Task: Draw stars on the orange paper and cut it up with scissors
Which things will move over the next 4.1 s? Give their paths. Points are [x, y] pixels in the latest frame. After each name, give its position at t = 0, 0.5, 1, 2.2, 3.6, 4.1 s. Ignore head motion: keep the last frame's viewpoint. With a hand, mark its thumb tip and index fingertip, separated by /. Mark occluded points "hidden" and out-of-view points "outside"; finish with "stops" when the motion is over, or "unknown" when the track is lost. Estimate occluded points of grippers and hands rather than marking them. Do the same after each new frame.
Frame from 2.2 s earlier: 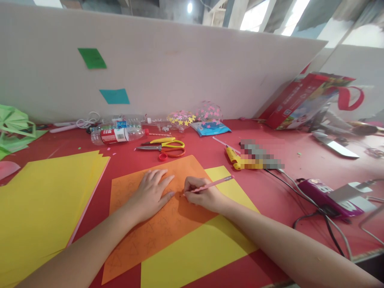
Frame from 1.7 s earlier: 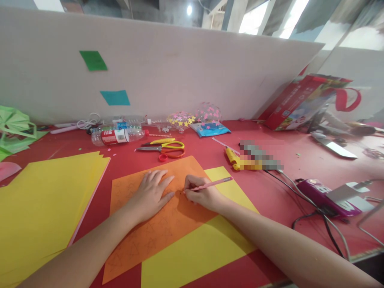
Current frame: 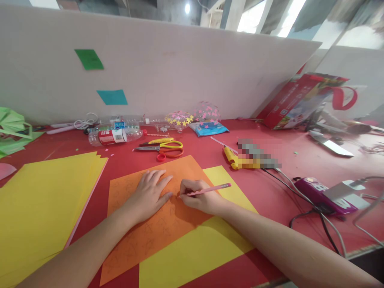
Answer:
right hand: [185, 198]/[187, 198] [188, 195]/[192, 194] [189, 199]/[191, 198] [188, 205]/[188, 203] [187, 200]/[189, 199] [191, 203]/[193, 201]

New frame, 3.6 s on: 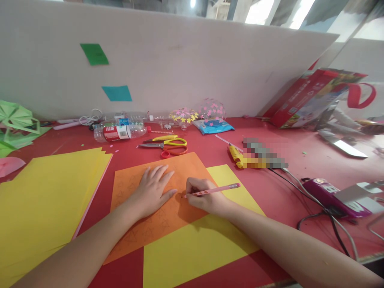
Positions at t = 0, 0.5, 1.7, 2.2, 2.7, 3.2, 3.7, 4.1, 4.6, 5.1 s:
pink pencil: [212, 190] [213, 188] [212, 196] [214, 192] [215, 196] [214, 201] [217, 195] [213, 195] stops
right hand: [191, 198]/[193, 197] [195, 201]/[197, 199] [190, 203]/[192, 203] [193, 199]/[196, 198] [195, 202]/[196, 201] [193, 208]/[195, 206] [193, 204]/[192, 200] [193, 212]/[196, 210] [192, 211]/[195, 209] [192, 207]/[194, 205]

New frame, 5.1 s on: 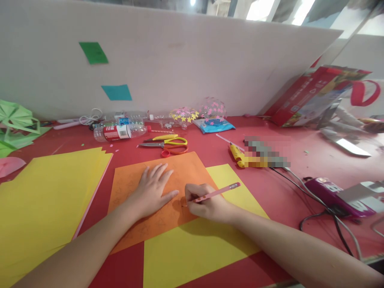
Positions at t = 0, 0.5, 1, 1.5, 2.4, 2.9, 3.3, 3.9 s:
right hand: [193, 207]/[195, 205] [195, 211]/[199, 207] [196, 211]/[199, 208] [192, 213]/[195, 211] [196, 207]/[197, 205] [196, 208]/[199, 205] [195, 214]/[199, 210] [194, 215]/[197, 212]

